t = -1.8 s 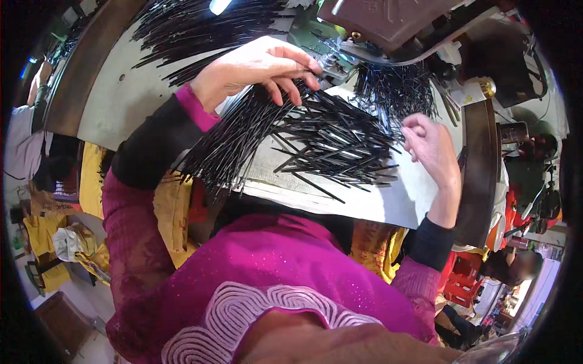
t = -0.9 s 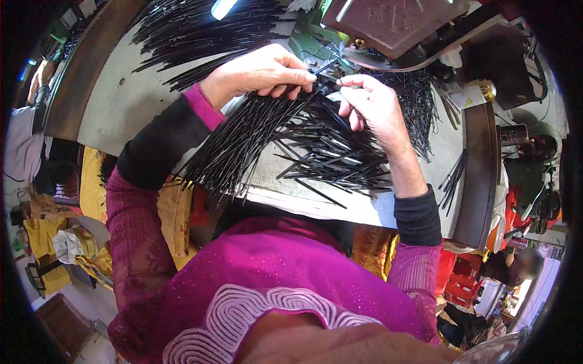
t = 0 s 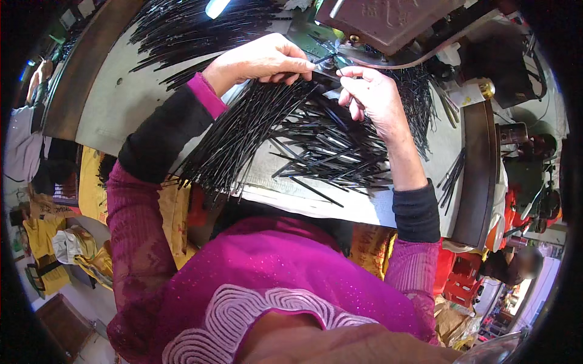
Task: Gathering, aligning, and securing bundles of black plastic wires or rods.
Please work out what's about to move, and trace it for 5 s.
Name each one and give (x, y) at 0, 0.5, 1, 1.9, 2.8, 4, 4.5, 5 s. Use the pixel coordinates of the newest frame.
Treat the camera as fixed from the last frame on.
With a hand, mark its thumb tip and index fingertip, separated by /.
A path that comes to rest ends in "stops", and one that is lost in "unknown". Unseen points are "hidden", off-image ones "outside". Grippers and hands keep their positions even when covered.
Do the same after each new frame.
bundle of thin black rods: (326, 73) (329, 67) (356, 97) (335, 107) (335, 109) (334, 113) (312, 95) (329, 80)
left hand: (314, 68)/(306, 80) (316, 68)/(307, 80) (299, 61)/(290, 60) (293, 65)/(287, 54) (299, 69)/(295, 57) (306, 74)/(295, 75) (320, 84)/(310, 96) (318, 88)/(304, 101)
right hand: (346, 80)/(340, 75) (360, 75)/(354, 70) (384, 73)/(372, 71) (336, 89)/(323, 83) (334, 89)/(322, 83) (332, 86)/(321, 83) (322, 104)/(313, 108) (353, 79)/(343, 78)

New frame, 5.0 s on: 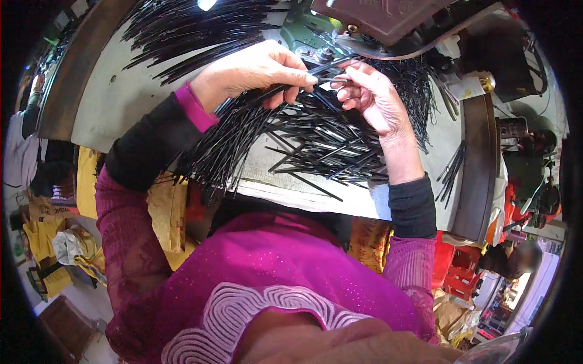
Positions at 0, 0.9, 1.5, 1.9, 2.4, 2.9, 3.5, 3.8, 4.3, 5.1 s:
bundle of thin black rods: (326, 71) (333, 69) (332, 49) (330, 47) (332, 49) (331, 48) (337, 55) (330, 64) (334, 75) (339, 116)
left hand: (315, 80)/(301, 93) (323, 73)/(310, 83) (316, 41)/(305, 54) (315, 40)/(300, 52) (315, 42)/(301, 53) (315, 42)/(303, 54) (311, 40)/(296, 53) (315, 58)/(305, 70) (289, 94)/(277, 81) (302, 33)/(304, 40)
right hand: (351, 70)/(341, 69) (355, 64)/(345, 66) (370, 60)/(361, 56) (369, 58)/(359, 53) (368, 58)/(359, 55) (370, 57)/(358, 55) (382, 60)/(371, 56) (350, 82)/(359, 69) (347, 98)/(343, 88) (334, 105)/(324, 84)

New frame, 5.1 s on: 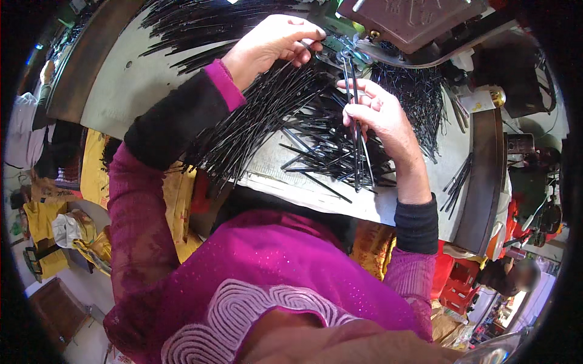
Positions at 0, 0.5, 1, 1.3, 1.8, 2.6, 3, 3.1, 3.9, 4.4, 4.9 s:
left hand: (324, 35)/(324, 41) (339, 54)/(342, 52) (343, 51)/(346, 46) (344, 52)/(346, 48) (345, 52)/(337, 62) (345, 52)/(343, 57) (345, 55)/(341, 67) (346, 53)/(341, 67) (347, 51)/(344, 65) (352, 54)/(342, 69) (350, 53)/(339, 68)
right hand: (350, 108)/(341, 87) (349, 104)/(340, 84) (351, 94)/(343, 76) (353, 93)/(345, 77) (352, 93)/(345, 82) (350, 84)/(347, 76) (348, 82)/(345, 75) (349, 82)/(346, 75) (351, 80)/(346, 72) stops

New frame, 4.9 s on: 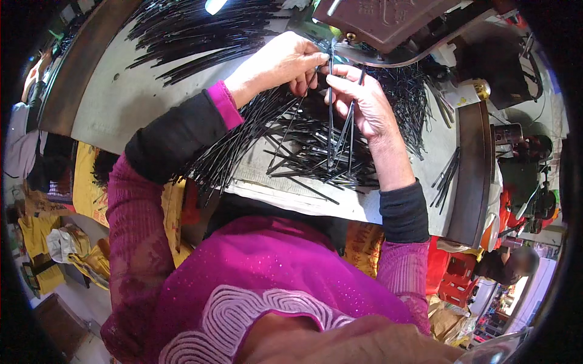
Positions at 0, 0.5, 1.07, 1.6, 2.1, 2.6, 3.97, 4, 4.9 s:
bundle of thin black rods: (339, 114) (341, 116) (344, 121) (419, 158) (435, 168) (448, 176) stops
short black rod: hidden hidden hidden hidden hidden (348, 105) (322, 76) (325, 76) (321, 72)
thin black wire piece: hidden hidden hidden hidden hidden hidden (356, 98) (356, 96) (332, 81)
left hand: (330, 57)/(320, 72) (332, 59)/(319, 75) (335, 60)/(320, 76) (333, 84)/(325, 83) (331, 109)/(333, 101) (334, 109)/(332, 101) (326, 73)/(323, 72) (326, 73)/(323, 72) (325, 66)/(321, 72)
right hand: (333, 79)/(326, 74) (333, 77)/(326, 75) (335, 76)/(330, 82) (415, 128)/(406, 126) (415, 139)/(417, 129) (378, 111)/(381, 106) (362, 97)/(363, 93) (362, 96)/(363, 91) (337, 85)/(330, 85)

